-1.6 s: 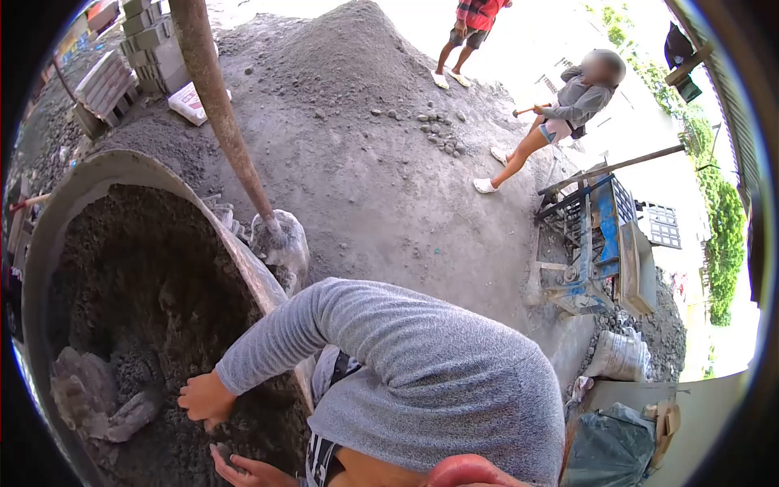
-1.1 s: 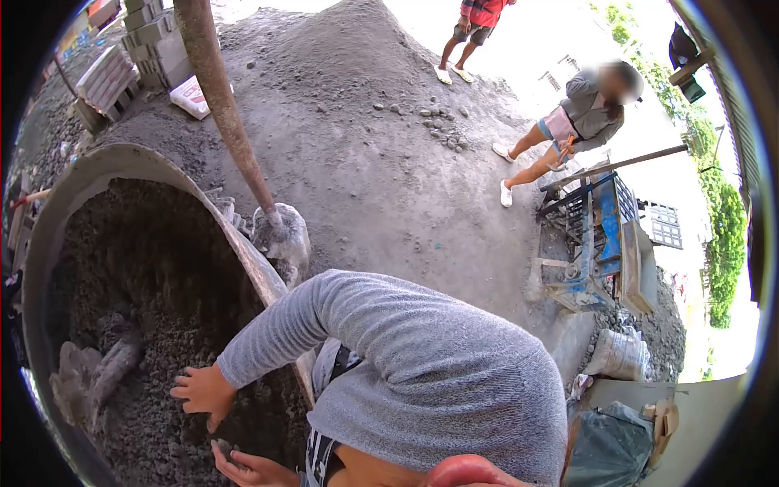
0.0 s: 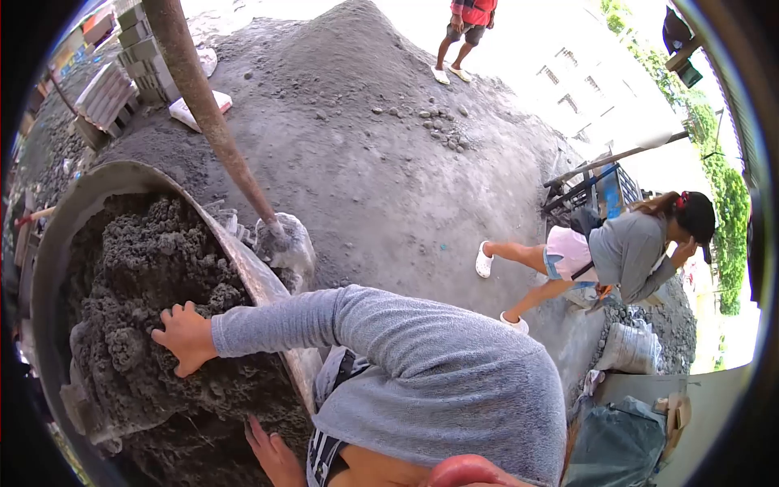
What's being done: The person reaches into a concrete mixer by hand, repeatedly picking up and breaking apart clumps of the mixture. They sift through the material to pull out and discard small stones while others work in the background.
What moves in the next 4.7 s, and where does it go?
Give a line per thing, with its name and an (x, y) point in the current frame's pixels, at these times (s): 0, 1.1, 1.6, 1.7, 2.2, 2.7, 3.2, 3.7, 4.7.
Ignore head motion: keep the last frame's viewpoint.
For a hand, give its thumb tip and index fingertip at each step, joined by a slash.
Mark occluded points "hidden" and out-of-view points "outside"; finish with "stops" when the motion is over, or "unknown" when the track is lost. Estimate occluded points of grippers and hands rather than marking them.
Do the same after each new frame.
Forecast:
left hand: (271, 436)/(251, 416) outside (286, 480)/(286, 479) (286, 478)/(288, 476) (279, 472)/(285, 468) (280, 478)/(291, 474) (282, 486)/(293, 482) outside/(284, 483) outside
right hand: (187, 371)/(166, 335) (235, 400)/(223, 400) (271, 416)/(258, 414) (268, 408)/(255, 410) (273, 397)/(264, 392) (264, 390)/(261, 387) (261, 390)/(260, 385) (271, 420)/(268, 412) (256, 398)/(250, 389)

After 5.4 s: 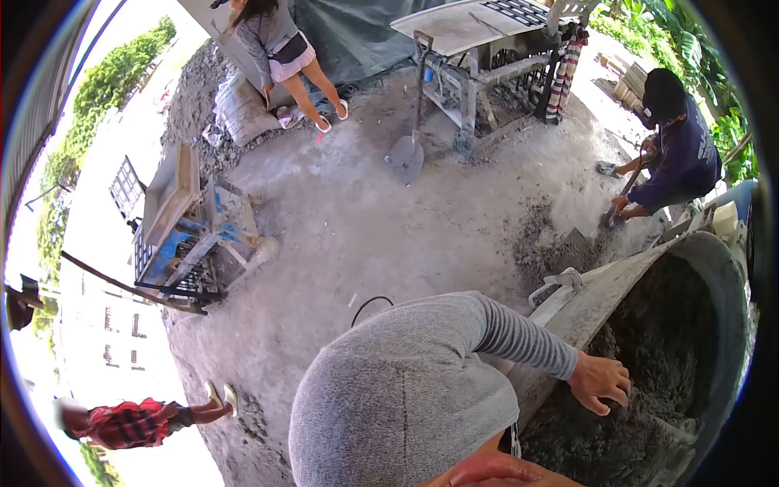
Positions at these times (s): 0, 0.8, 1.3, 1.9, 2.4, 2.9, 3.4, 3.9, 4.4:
left hand: (601, 414)/(619, 404) (600, 416)/(610, 408) (597, 417)/(598, 405) (595, 416)/(593, 401) stops
right hand: (524, 441)/(526, 442) (537, 452)/(544, 454) (564, 472)/(573, 475) (550, 455)/(560, 455) (551, 451)/(562, 446) (553, 447)/(557, 445) (545, 447)/(552, 445) stops

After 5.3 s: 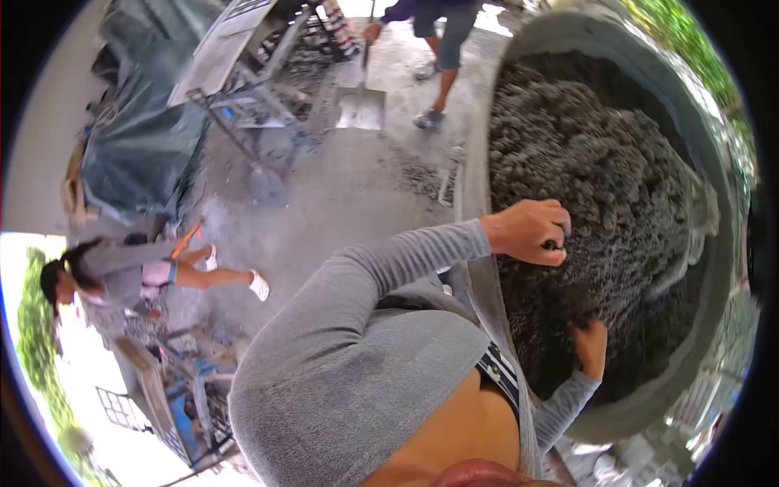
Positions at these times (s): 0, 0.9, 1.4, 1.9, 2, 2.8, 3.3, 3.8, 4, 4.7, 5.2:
small gray stone: (551, 245) (566, 190) (571, 167) (578, 174) hidden hidden hidden hidden hidden hidden hidden
small concrete clump: hidden (560, 290) (604, 253) (609, 235) (584, 233) (519, 255) (527, 251) (525, 252) (525, 245) hidden hidden
left hand: (560, 258)/(553, 250) (584, 214)/(575, 224) (576, 147)/(582, 160) (598, 150)/(594, 180) (590, 169)/(582, 191) (518, 219)/(516, 207) (529, 225)/(522, 217) (529, 226)/(518, 222) (524, 238)/(514, 230) (534, 260)/(522, 268) (518, 246)/(496, 241)
right hand: (572, 328)/(580, 325) (582, 273)/(616, 270) (593, 247)/(606, 240) (600, 225)/(606, 218) (580, 234)/(588, 226) (517, 259)/(521, 251) (526, 255)/(528, 247) (524, 255)/(525, 249) (522, 255)/(524, 247) (563, 258)/(561, 256) (561, 227)/(560, 221)

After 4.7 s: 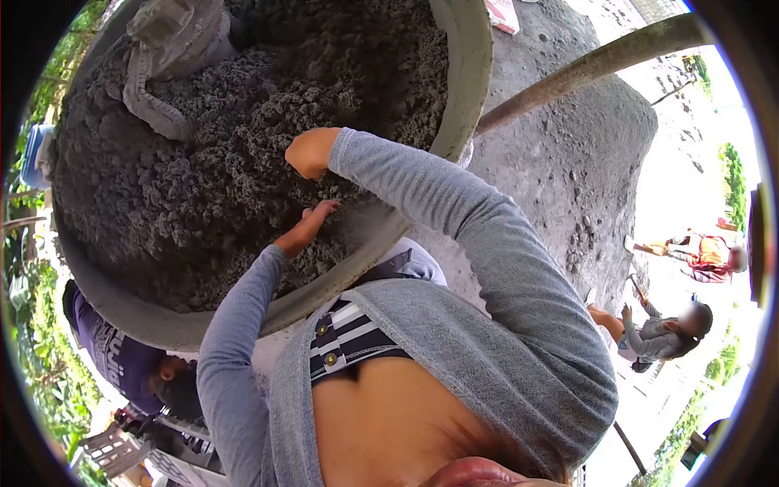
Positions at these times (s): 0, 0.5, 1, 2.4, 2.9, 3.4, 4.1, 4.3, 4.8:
small concrete clump: hidden hidden (227, 154) hidden (200, 158) (209, 149) (202, 157) (199, 157) (188, 157)
left hand: (325, 204)/(338, 206) (314, 223)/(316, 242) (237, 231)/(239, 245) (133, 193)/(157, 192) (179, 159)/(206, 149) (180, 174)/(208, 163) (181, 182)/(215, 168) (181, 180)/(214, 169) (178, 174)/(213, 172)
right hand: (314, 171)/(312, 169) (278, 172)/(272, 170) (221, 156)/(212, 148) (162, 182)/(160, 176) (188, 151)/(192, 147) (196, 155)/(207, 134) (196, 163)/(198, 152) (191, 169)/(197, 150) (181, 171)/(182, 146)

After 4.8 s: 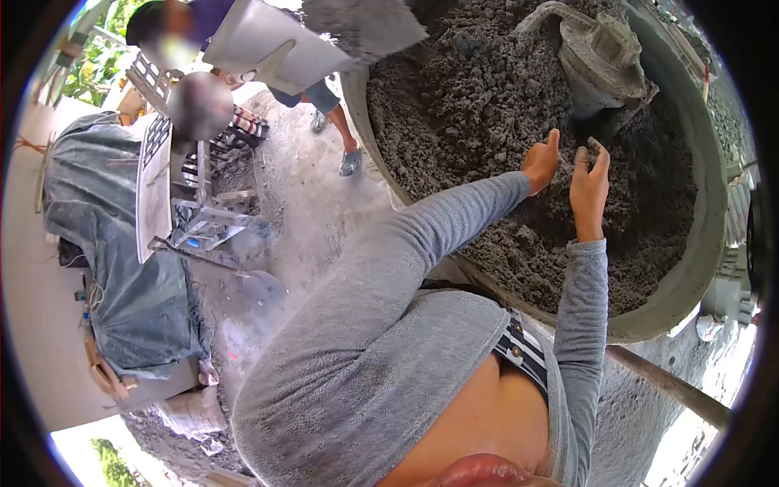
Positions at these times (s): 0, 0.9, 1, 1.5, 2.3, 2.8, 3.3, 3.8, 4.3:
large concrete clump: hidden hidden hidden hidden (541, 170) (619, 242) (647, 188) (547, 158) (545, 151)
left hand: (552, 130)/(552, 163) (575, 191)/(564, 175) (575, 194)/(565, 179) (550, 186)/(546, 172) (486, 117)/(506, 94) (448, 108)/(466, 86) (474, 101)/(495, 85) (528, 156)/(531, 149) (526, 156)/(532, 145)

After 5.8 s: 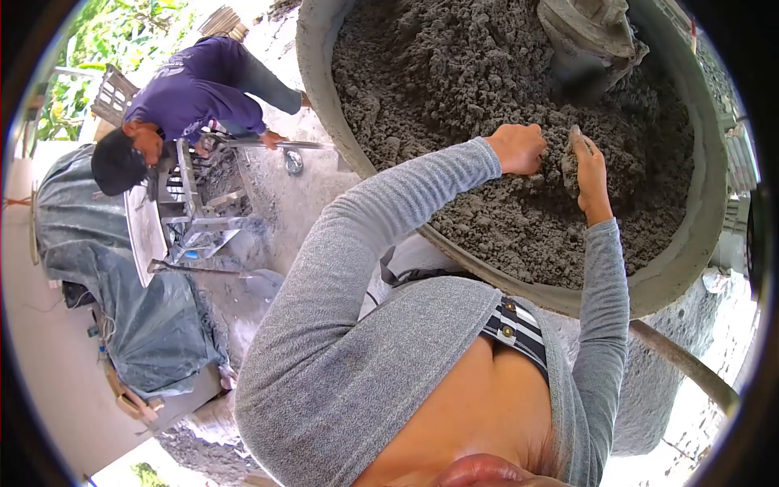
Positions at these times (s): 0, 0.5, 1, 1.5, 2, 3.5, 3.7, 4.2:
large concrete clump: (571, 164) (577, 154) (604, 145) (593, 147) hidden hidden hidden hidden
left hand: (534, 159)/(535, 152) (530, 156)/(534, 151) (526, 108)/(529, 99) (514, 94)/(516, 85) (507, 60)/(509, 47) (453, 141)/(457, 124) (453, 146)/(457, 131) (501, 200)/(500, 197)
right hand: (576, 129)/(573, 133) (580, 138)/(576, 133) (601, 146)/(611, 129) (593, 144)/(596, 126) (572, 145)/(578, 119) (653, 201)/(678, 204) (603, 206)/(605, 205) (570, 179)/(571, 174)

